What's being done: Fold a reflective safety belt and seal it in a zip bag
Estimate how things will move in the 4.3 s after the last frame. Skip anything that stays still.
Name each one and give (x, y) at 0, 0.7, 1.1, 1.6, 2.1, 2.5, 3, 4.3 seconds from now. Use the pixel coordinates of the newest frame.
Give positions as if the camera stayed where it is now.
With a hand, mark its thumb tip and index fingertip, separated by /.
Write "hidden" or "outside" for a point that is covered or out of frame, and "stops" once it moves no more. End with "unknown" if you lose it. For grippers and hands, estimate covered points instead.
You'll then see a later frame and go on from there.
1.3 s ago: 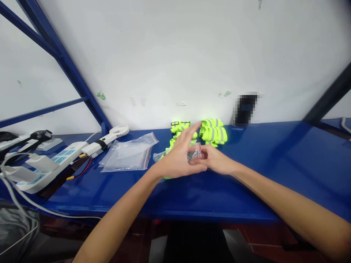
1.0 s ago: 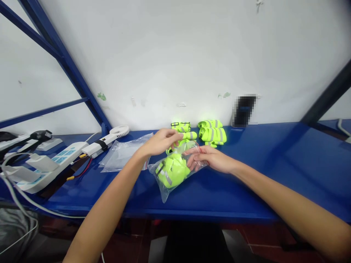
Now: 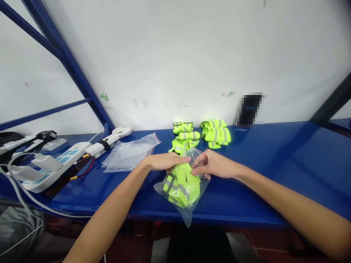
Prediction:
clear zip bag containing a yellow reflective belt: (183, 185) (193, 189) (197, 193) stops
left hand: (191, 163)/(181, 173) (193, 163)/(198, 162) (192, 162)/(192, 164) stops
right hand: (193, 176)/(195, 176) (196, 158)/(198, 158) (198, 165)/(199, 167) (198, 160)/(198, 164) (197, 162)/(198, 163) (197, 160)/(197, 163) (197, 160)/(197, 166) (194, 161)/(193, 165)

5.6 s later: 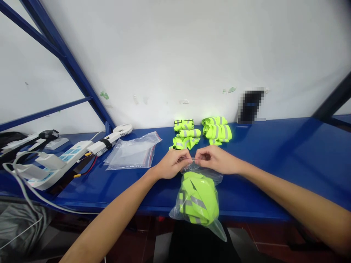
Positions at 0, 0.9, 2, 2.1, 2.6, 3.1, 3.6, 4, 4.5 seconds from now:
clear zip bag containing a yellow reflective belt: (199, 196) (203, 206) (137, 125) (138, 119) (149, 129) stops
neon yellow reflective safety belt with black buckle: (187, 139) (187, 139) (187, 139) (187, 139) (185, 142) (184, 172) (191, 162) (192, 182) (187, 186)
left hand: (193, 161)/(189, 165) (188, 165)/(185, 170) (162, 145)/(161, 138) (161, 145)/(159, 137) (161, 143)/(159, 135) (176, 142)/(179, 141) (187, 152)/(191, 135) (187, 141)/(185, 132) (180, 138)/(182, 137)
right hand: (196, 164)/(199, 166) (211, 169)/(227, 172) (162, 113)/(162, 114) (161, 112)/(159, 117) (191, 132)/(186, 129) (202, 160)/(189, 154) (203, 139)/(200, 134) (204, 135)/(197, 146) (199, 154)/(191, 140)

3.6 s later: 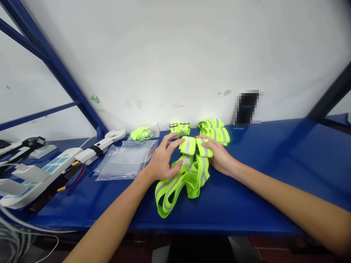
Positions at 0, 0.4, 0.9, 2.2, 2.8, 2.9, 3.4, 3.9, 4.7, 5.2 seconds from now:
neon yellow reflective safety belt with black buckle: (188, 170) (190, 192) (184, 197) (194, 191) (195, 192) (196, 192) (195, 195) (194, 195) (196, 196) (197, 197)
left hand: (183, 159)/(186, 141) (183, 147)/(181, 137) (175, 144)/(178, 142) (184, 150)/(186, 141) (182, 145)/(183, 148) (180, 145)/(180, 148) (184, 147)/(191, 148) (185, 146)/(189, 151) (191, 151)/(188, 149) (192, 151)/(189, 148)
right hand: (200, 145)/(196, 139) (201, 140)/(193, 152) (196, 161)/(187, 147) (196, 146)/(193, 145) (196, 145)/(189, 151) (196, 145)/(191, 150) (197, 142)/(191, 145) (197, 146)/(194, 144) (199, 147)/(196, 138) (195, 151)/(194, 148)

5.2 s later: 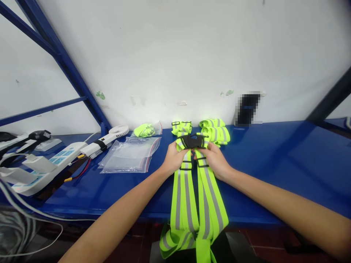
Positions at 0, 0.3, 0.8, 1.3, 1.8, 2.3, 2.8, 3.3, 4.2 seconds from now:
left hand: (193, 147)/(190, 145) (194, 147)/(191, 144) (192, 148)/(190, 145) (194, 145)/(192, 142) (192, 145)/(190, 139) (194, 148)/(192, 142) (196, 147)/(196, 141) (190, 141)/(187, 134) (184, 139)/(178, 132)
right hand: (195, 148)/(195, 145) (193, 146)/(193, 150) (195, 145)/(194, 146) (198, 146)/(200, 140) (196, 144)/(197, 139) (197, 144)/(199, 134) (199, 143)/(202, 130) (197, 143)/(198, 133) (198, 146)/(193, 136)

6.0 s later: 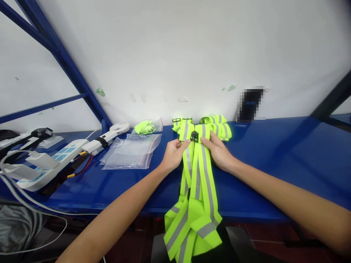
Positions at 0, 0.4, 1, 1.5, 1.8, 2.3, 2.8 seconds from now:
neon yellow reflective safety belt with black buckle: (196, 183) (199, 184) (204, 184) (207, 185) (207, 185) (205, 185) (199, 183)
left hand: (192, 142)/(193, 140) (194, 146)/(193, 144) (196, 146)/(192, 143) (193, 141)/(188, 131) (193, 140)/(187, 132) (192, 141)/(185, 128) (187, 139)/(183, 130)

